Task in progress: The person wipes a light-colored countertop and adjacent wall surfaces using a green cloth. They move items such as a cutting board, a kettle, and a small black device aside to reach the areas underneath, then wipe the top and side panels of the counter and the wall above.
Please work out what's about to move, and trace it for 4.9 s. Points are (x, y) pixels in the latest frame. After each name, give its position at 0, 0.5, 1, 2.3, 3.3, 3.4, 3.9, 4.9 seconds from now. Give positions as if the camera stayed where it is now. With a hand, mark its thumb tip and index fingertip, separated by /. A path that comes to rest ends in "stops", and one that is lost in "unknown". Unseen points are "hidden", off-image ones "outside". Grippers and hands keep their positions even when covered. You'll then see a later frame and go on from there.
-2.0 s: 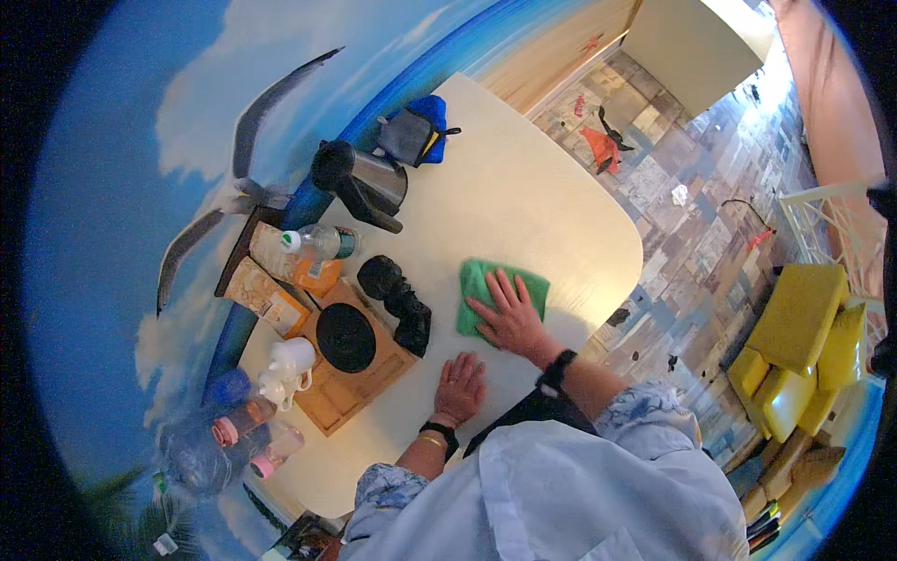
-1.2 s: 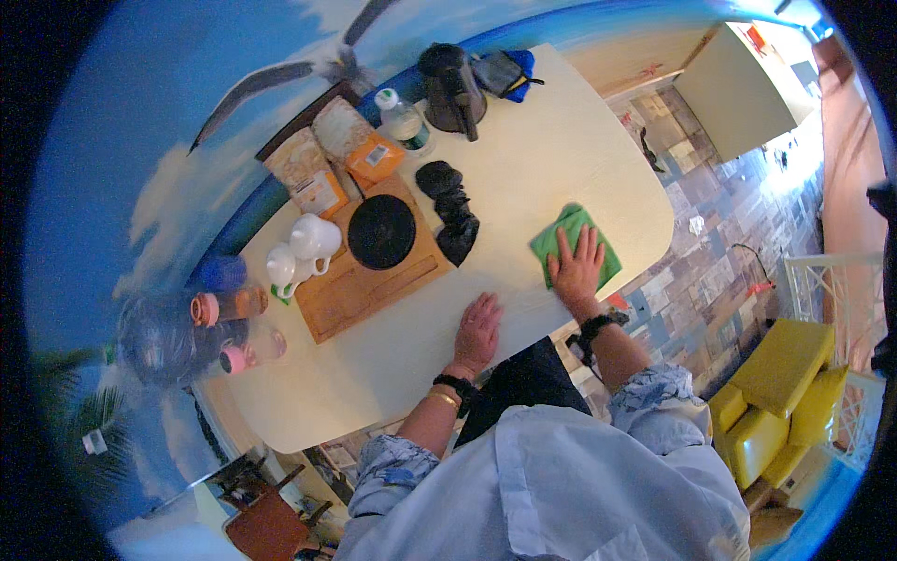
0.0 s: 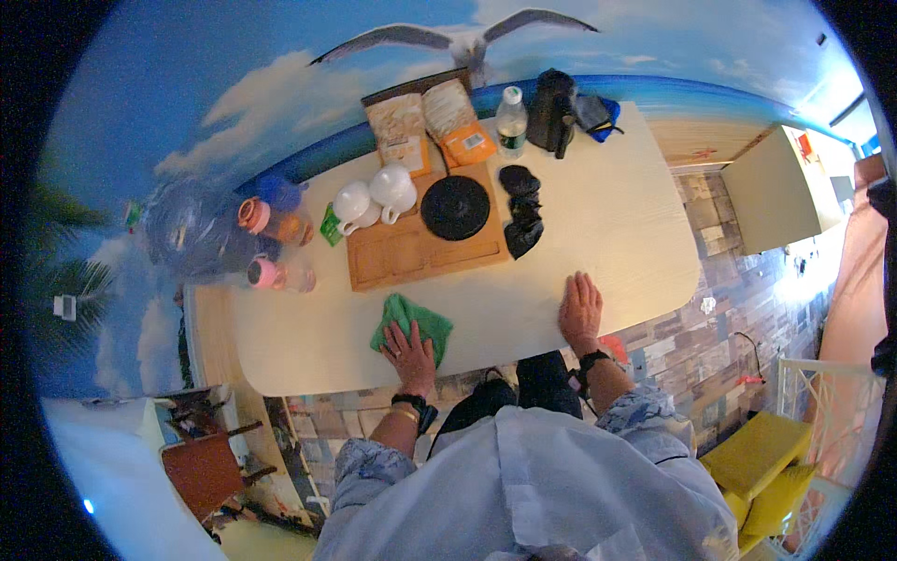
green cloth: (412, 328) (493, 318) (581, 284) (641, 205) (651, 242) (650, 239) (635, 189) (769, 215)
left hand: (428, 341)/(415, 323) (508, 341)/(501, 316) (597, 313)/(592, 282) (653, 231)/(651, 206) (665, 271)/(664, 253) (664, 267)/(663, 248) (646, 215)/(642, 187) (771, 213)/(765, 210)
right hand: (568, 298)/(573, 278) (563, 303)/(564, 281) (632, 315)/(625, 295) (717, 278)/(712, 275) (717, 273)/(713, 274) (715, 274)/(712, 276) (717, 264)/(713, 265) (777, 228)/(771, 225)

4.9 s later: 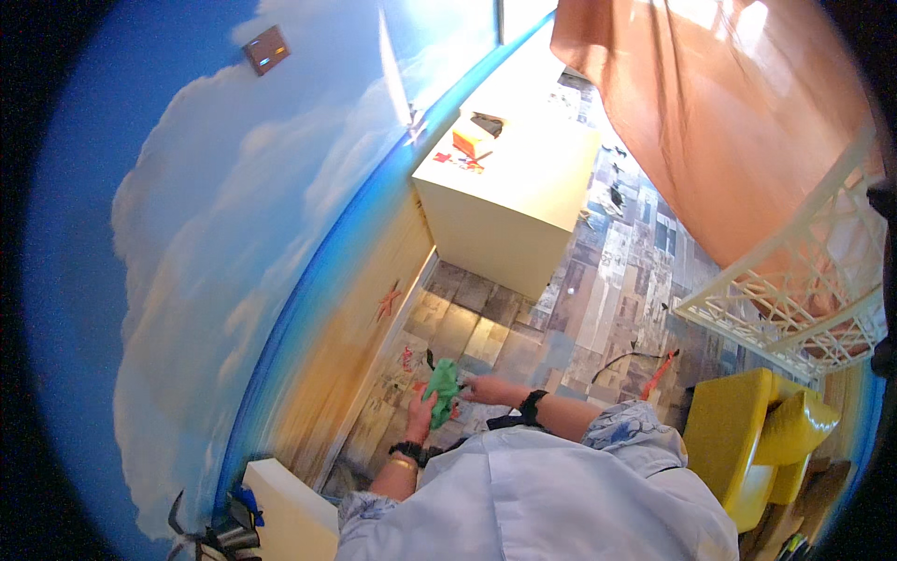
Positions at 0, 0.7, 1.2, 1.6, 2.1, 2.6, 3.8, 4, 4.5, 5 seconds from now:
green cloth: (443, 388) (523, 202) (547, 194) (540, 216) (576, 178) (573, 192) (590, 152) (586, 167) (565, 222) (557, 233)
left hand: (438, 392)/(437, 383) (524, 215)/(515, 188) (506, 237)/(504, 229) (507, 218)/(506, 207) (527, 195)/(520, 183) (524, 197)/(517, 185) (522, 198)/(515, 185) (523, 194)/(516, 182) stops
right hand: (460, 401)/(459, 387) (527, 208)/(532, 205) (558, 203)/(560, 197) (524, 230)/(519, 216) (559, 186)/(559, 172) (558, 199)/(565, 184) (579, 155)/(592, 147) (576, 172)/(589, 161) (550, 228)/(565, 215) (541, 241)/(556, 225)

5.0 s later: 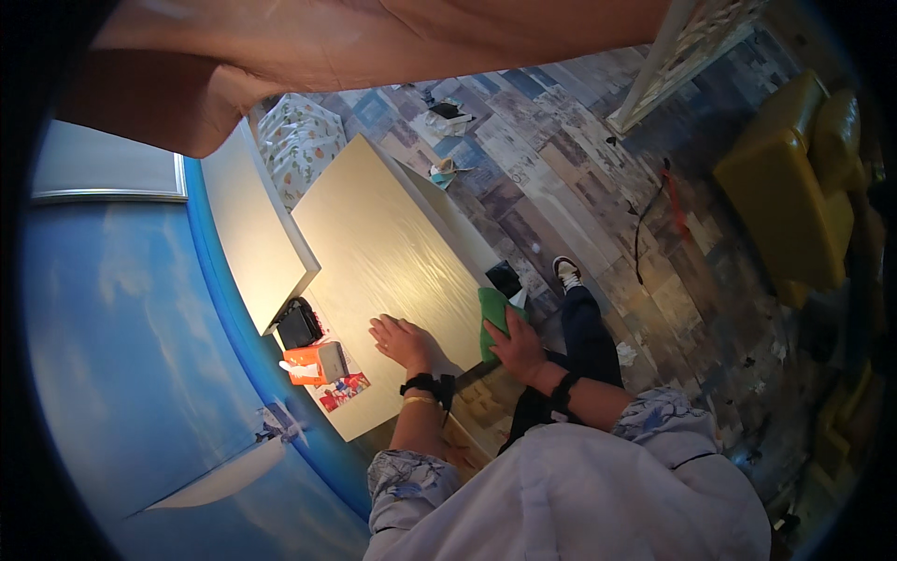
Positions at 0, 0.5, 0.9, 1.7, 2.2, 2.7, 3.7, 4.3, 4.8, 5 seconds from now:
green cloth: (493, 320) (451, 260) (454, 259) (449, 238) (478, 252) (469, 165) (413, 140) (411, 138) (440, 162) (435, 172)
light wooden drawer: hidden (438, 242) (438, 242) (436, 237) (454, 241) (453, 184) (448, 175) stops
left hand: (402, 322)/(381, 315) (421, 251)/(405, 234) (418, 222)/(397, 208) (420, 226)/(401, 212) (420, 227)/(400, 214) (421, 221)/(403, 209) (426, 220)/(406, 208) unknown
right hand: (492, 348)/(483, 321) (449, 290)/(437, 266) (454, 270)/(445, 244) (440, 231)/(440, 225) (470, 236)/(472, 237) (469, 177)/(468, 150) (403, 158)/(384, 153) (417, 154)/(397, 152) (445, 168)/(434, 153) (429, 194)/(417, 190)

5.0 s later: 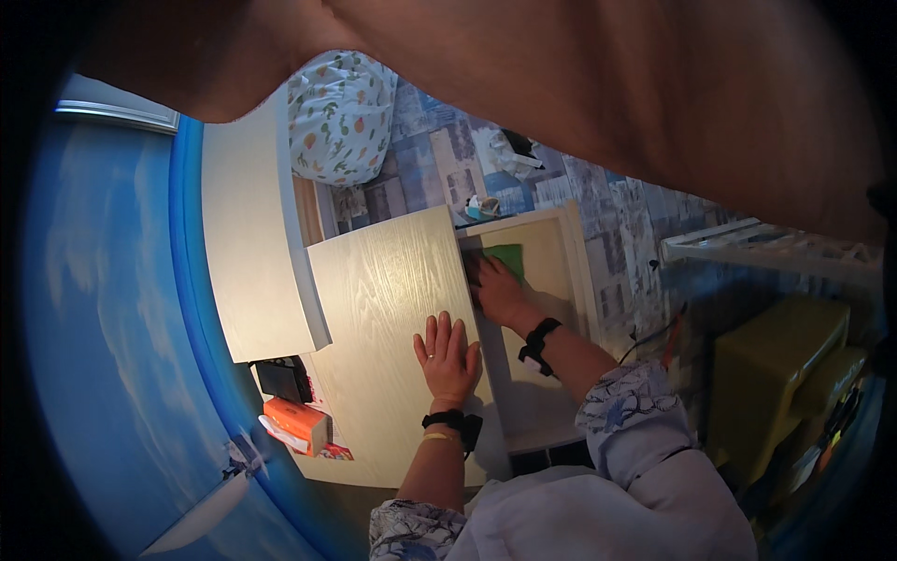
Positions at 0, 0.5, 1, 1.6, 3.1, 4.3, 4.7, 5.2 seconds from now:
green cloth: (499, 266) (539, 342) (522, 350) (530, 278) (564, 339) (583, 391) (557, 216) (574, 317)
right hand: (481, 290)/(469, 276) (526, 364)/(523, 336) (513, 377)/(497, 365) (524, 299)/(517, 270) (568, 371)/(571, 366) (589, 412)/(585, 404) (561, 227)/(558, 217) (584, 334)/(583, 325)

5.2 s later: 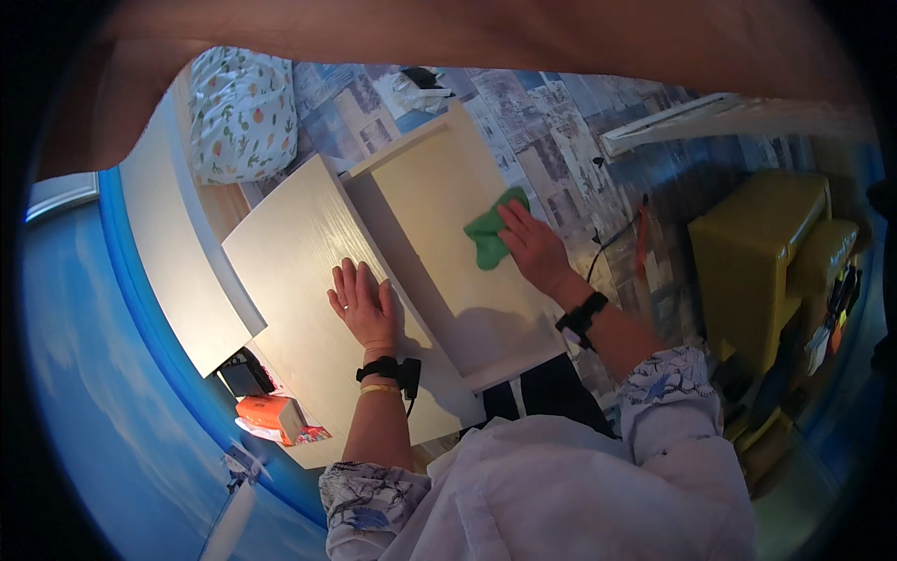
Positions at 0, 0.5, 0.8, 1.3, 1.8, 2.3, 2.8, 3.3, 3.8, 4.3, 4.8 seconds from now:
green cloth: (495, 227) (545, 333) (487, 352) (522, 333) (512, 322) (492, 283) (476, 300) (414, 185) (484, 314) (441, 164) (501, 328)
left hand: (385, 281)/(362, 263) (373, 267)/(350, 247) (389, 298)/(369, 276) (399, 341)/(388, 323) (381, 311)/(360, 292) (388, 319)/(367, 299) (397, 322)/(375, 302) stops
right hand: (512, 242)/(508, 233) (544, 356)/(539, 341) (470, 373)/(462, 360) (511, 351)/(505, 344) (501, 346)/(493, 332) (488, 304)/(472, 283) (473, 333)/(454, 326) (411, 214)/(392, 200) (493, 346)/(482, 345) (450, 192)/(429, 175) (511, 338)/(500, 338)

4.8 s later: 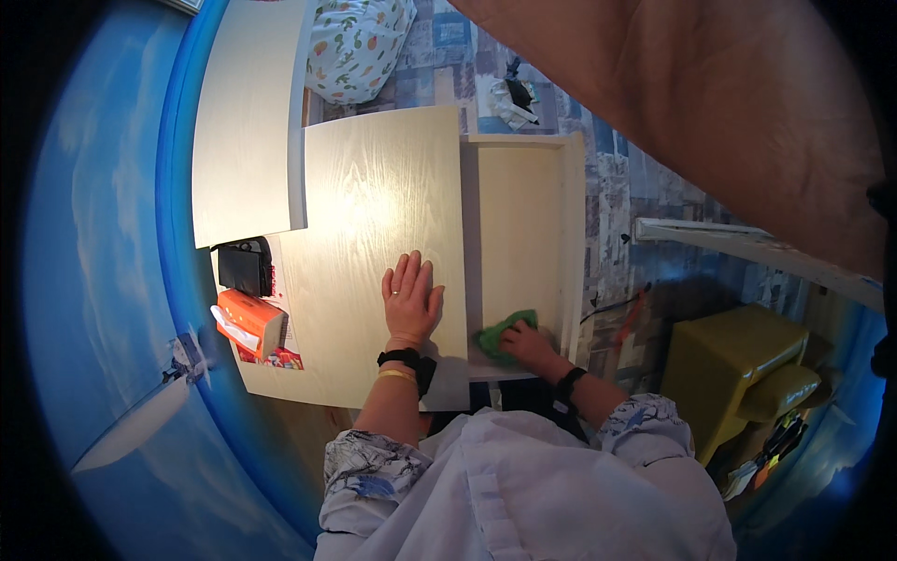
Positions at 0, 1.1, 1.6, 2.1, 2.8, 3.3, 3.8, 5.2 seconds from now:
green cloth: (507, 335) (543, 288) (504, 241) (476, 276) (441, 225) (437, 122) (417, 145) (445, 300)
light wooden drawer: (523, 258) (508, 258) (484, 259) (465, 257) hidden hidden hidden hidden
left hand: (437, 287)/(427, 263) (440, 286)/(429, 263) (439, 287)/(429, 263) (438, 289)/(428, 263) (438, 290)/(428, 266) (442, 290)/(432, 266) (445, 290)/(435, 267) (415, 334)/(402, 322)
right hand: (513, 347)/(503, 343) (546, 278)/(548, 267) (509, 228)/(512, 216) (475, 261)/(471, 255) (442, 239)/(430, 223) (425, 152)/(413, 133) (403, 179)/(389, 156) (446, 333)/(431, 313)

